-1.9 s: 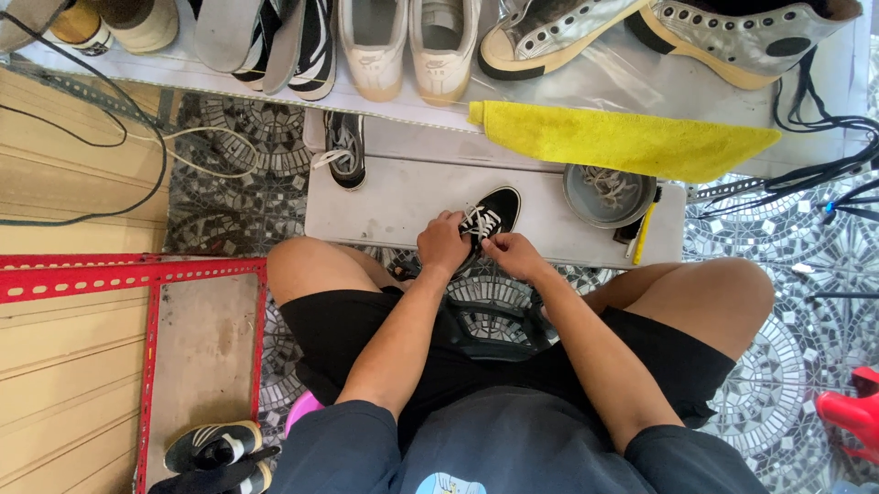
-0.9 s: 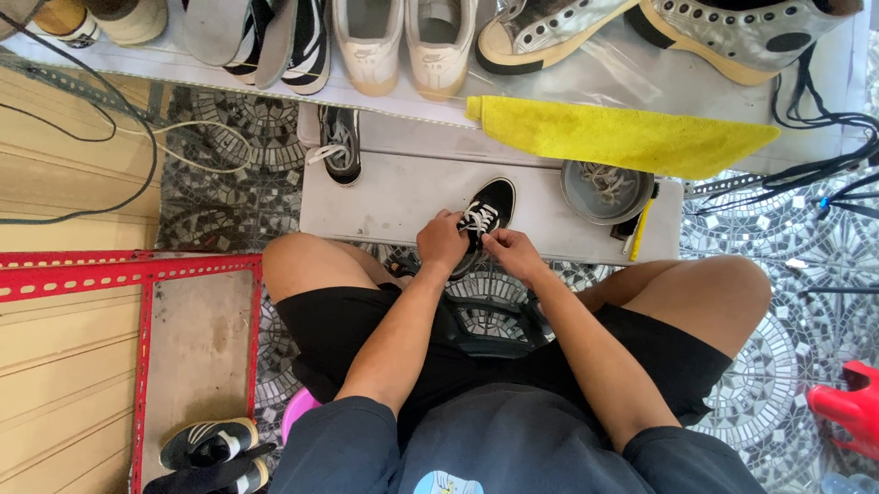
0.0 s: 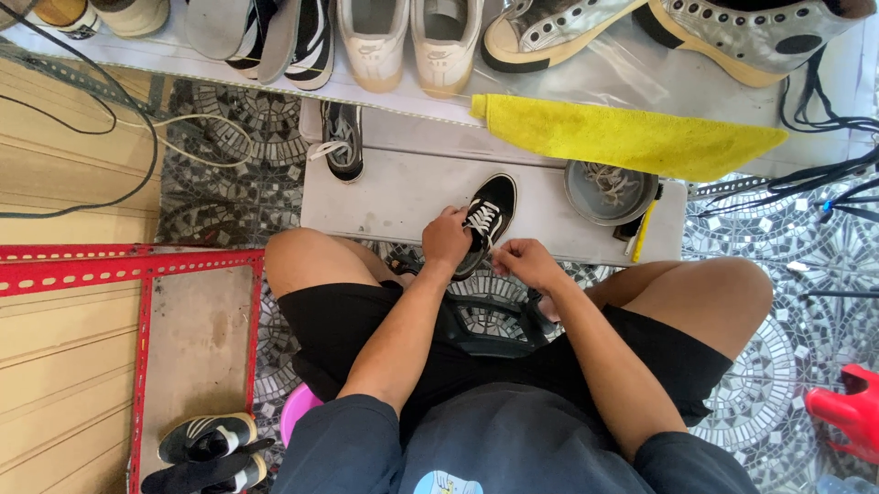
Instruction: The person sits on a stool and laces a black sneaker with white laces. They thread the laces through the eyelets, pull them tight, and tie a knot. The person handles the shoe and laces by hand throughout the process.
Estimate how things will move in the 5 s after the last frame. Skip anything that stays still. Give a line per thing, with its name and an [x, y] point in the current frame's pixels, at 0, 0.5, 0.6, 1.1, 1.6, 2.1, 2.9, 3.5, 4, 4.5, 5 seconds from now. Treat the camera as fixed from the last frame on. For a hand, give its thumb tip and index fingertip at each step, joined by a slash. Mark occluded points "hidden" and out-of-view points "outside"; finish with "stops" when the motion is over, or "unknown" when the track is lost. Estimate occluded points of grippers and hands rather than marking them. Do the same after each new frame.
black sneaker with white sole: [483, 222] [499, 220] stops
white shoelace: [483, 222] [500, 215] [504, 216] [503, 217] [502, 216] [519, 221] [535, 230] [533, 232] [534, 236] [531, 227] [505, 212]
left hand: [468, 227]/[467, 207] [495, 231]/[485, 212] [504, 237]/[489, 218] [479, 223]/[480, 229] [465, 224]/[465, 232] [403, 200]/[408, 213] [513, 191]/[513, 191] [556, 175]/[552, 165] [565, 175]/[558, 165] [445, 180]/[444, 174] [467, 235]/[460, 247]
right hand: [494, 249]/[494, 260] [505, 240]/[520, 235] [505, 238]/[523, 227] [521, 223]/[523, 235] [533, 225]/[532, 239] [637, 216]/[628, 243] [612, 215]/[604, 223] [568, 183]/[576, 172] [563, 180]/[573, 171] [636, 177]/[637, 173] [637, 219]/[634, 217]

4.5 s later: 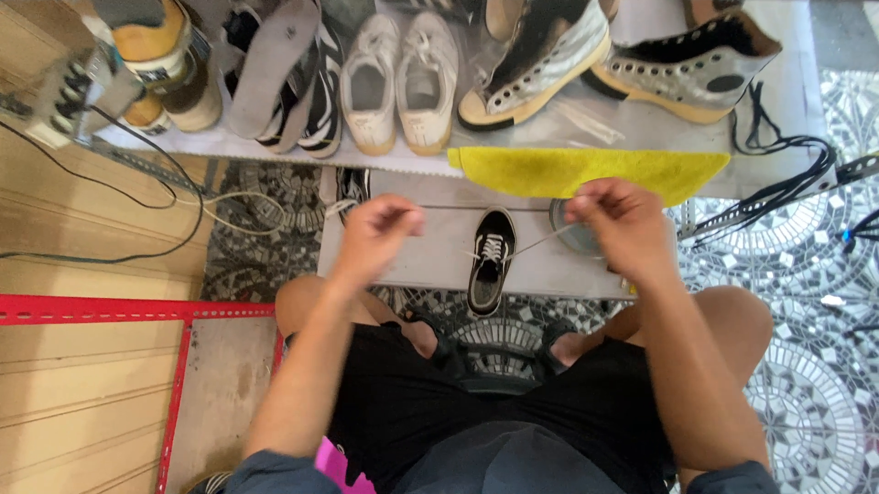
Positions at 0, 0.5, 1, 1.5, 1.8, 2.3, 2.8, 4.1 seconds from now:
left hand: [417, 216]/[417, 212] [456, 273]/[451, 284] [483, 271]/[480, 267] [478, 272]/[476, 268] [476, 272]/[476, 267] [478, 271]/[477, 267] [479, 271]/[476, 267] [487, 261]/[485, 265]
right hand: [576, 201]/[578, 197] [594, 240]/[593, 240] [534, 259]/[537, 260] [496, 252]/[498, 255] [501, 246]/[504, 246] [486, 269]/[489, 271] [484, 266]/[485, 267] [510, 238]/[517, 244]

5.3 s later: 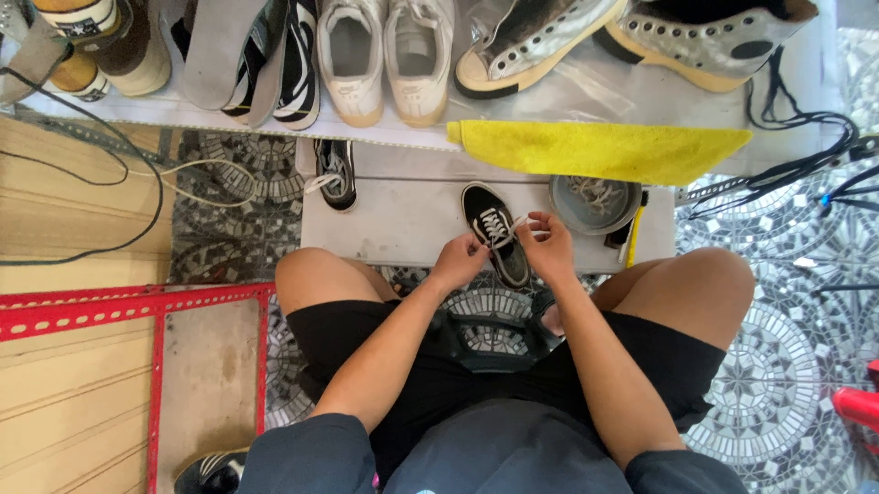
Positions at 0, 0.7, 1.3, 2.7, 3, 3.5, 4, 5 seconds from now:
left hand: [485, 247]/[483, 255] [484, 260]/[482, 268] [486, 253]/[483, 256] [475, 267]/[472, 268] [490, 251]/[486, 251] [476, 253]/[479, 255] [482, 266]/[482, 264] [487, 252]/[487, 255]
right hand: [520, 224]/[527, 219] [507, 225]/[513, 230] [504, 231]/[509, 233] [512, 243]/[512, 233] [512, 242]/[512, 233] [509, 238]/[512, 235] [507, 238]/[512, 237] [513, 232]/[509, 227]

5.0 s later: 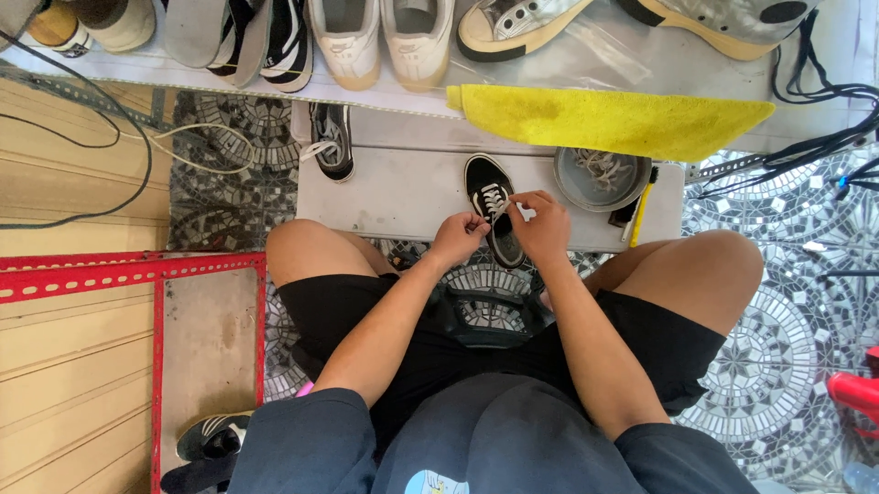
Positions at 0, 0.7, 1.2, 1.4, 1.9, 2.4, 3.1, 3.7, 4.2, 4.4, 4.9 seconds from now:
right hand: [513, 204]/[509, 199] [512, 205]/[516, 203] [501, 211]/[511, 207] [504, 214]/[512, 207] [514, 213]/[514, 207] [513, 218]/[515, 207] [502, 226]/[502, 225] stops

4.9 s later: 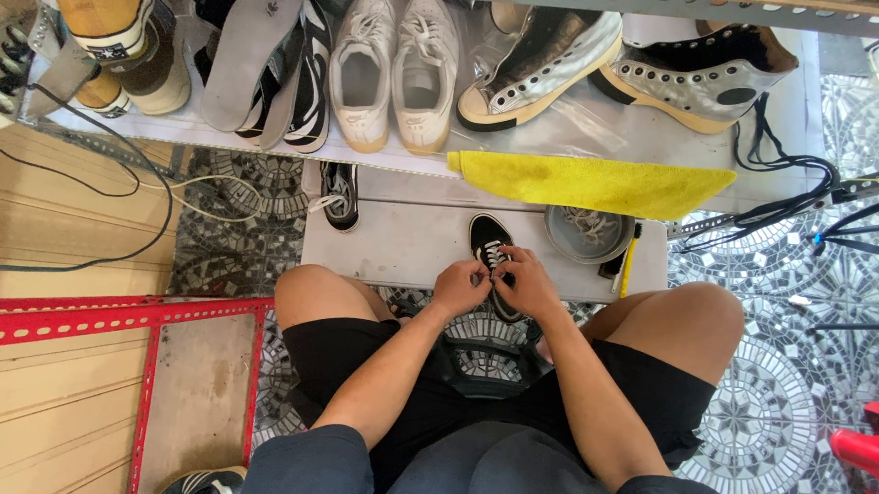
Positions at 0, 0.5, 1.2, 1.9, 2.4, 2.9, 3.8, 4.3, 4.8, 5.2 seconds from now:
white shoelace: [494, 255] [494, 255] [495, 257] [492, 257] [484, 261] [486, 264] [488, 264] [504, 262] [511, 266] [497, 264]
left hand: [488, 278]/[486, 279] [487, 277]/[487, 282] [485, 275]/[488, 279] [479, 275]/[479, 283] [480, 286]/[478, 294] [465, 303]/[460, 303] [453, 284]/[450, 292] [396, 287]/[377, 309] [511, 257]/[523, 248] [496, 255]/[498, 250]
right hand: [496, 278]/[497, 277] [495, 279]/[497, 279] [511, 267]/[510, 260] [508, 269]/[510, 262] [511, 267]/[509, 261] [508, 270]/[508, 264] [510, 269]/[510, 264] [506, 272]/[508, 268] [498, 275]/[501, 271] [496, 277]/[499, 273]

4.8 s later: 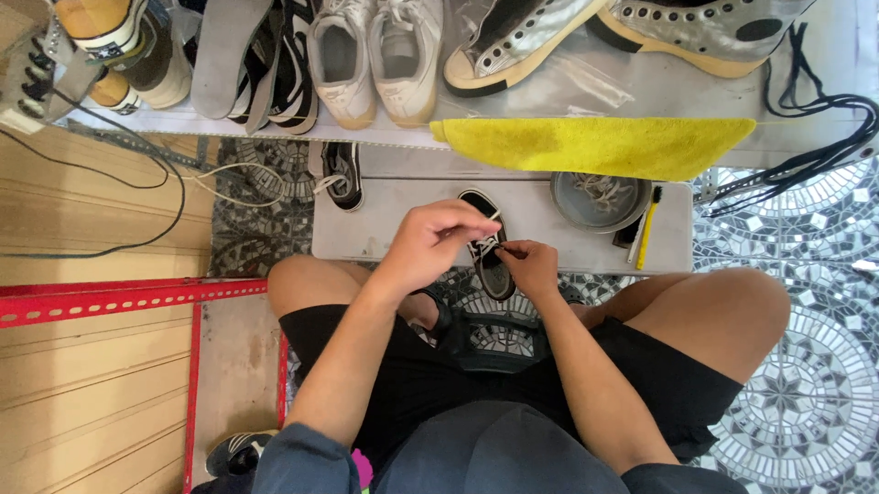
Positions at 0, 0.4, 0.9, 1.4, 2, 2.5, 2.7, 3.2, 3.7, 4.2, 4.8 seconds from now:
left hand: [486, 232]/[497, 223] [484, 231]/[487, 225] [485, 261]/[480, 264] [486, 255]/[482, 261] [492, 262]/[485, 266] [490, 255]/[485, 260] [492, 257]/[487, 260] [476, 254]/[462, 258] [464, 232]/[470, 227] [466, 224]/[472, 218] [464, 236]/[465, 228]
right hand: [500, 251]/[504, 247] [499, 254]/[503, 250] [501, 260]/[502, 255] [504, 261]/[505, 256] [501, 262]/[502, 256] [502, 256]/[501, 255] [502, 257]/[501, 254] [510, 251]/[505, 255] [505, 257]/[495, 263] [494, 257]/[491, 267] [477, 257]/[478, 266]

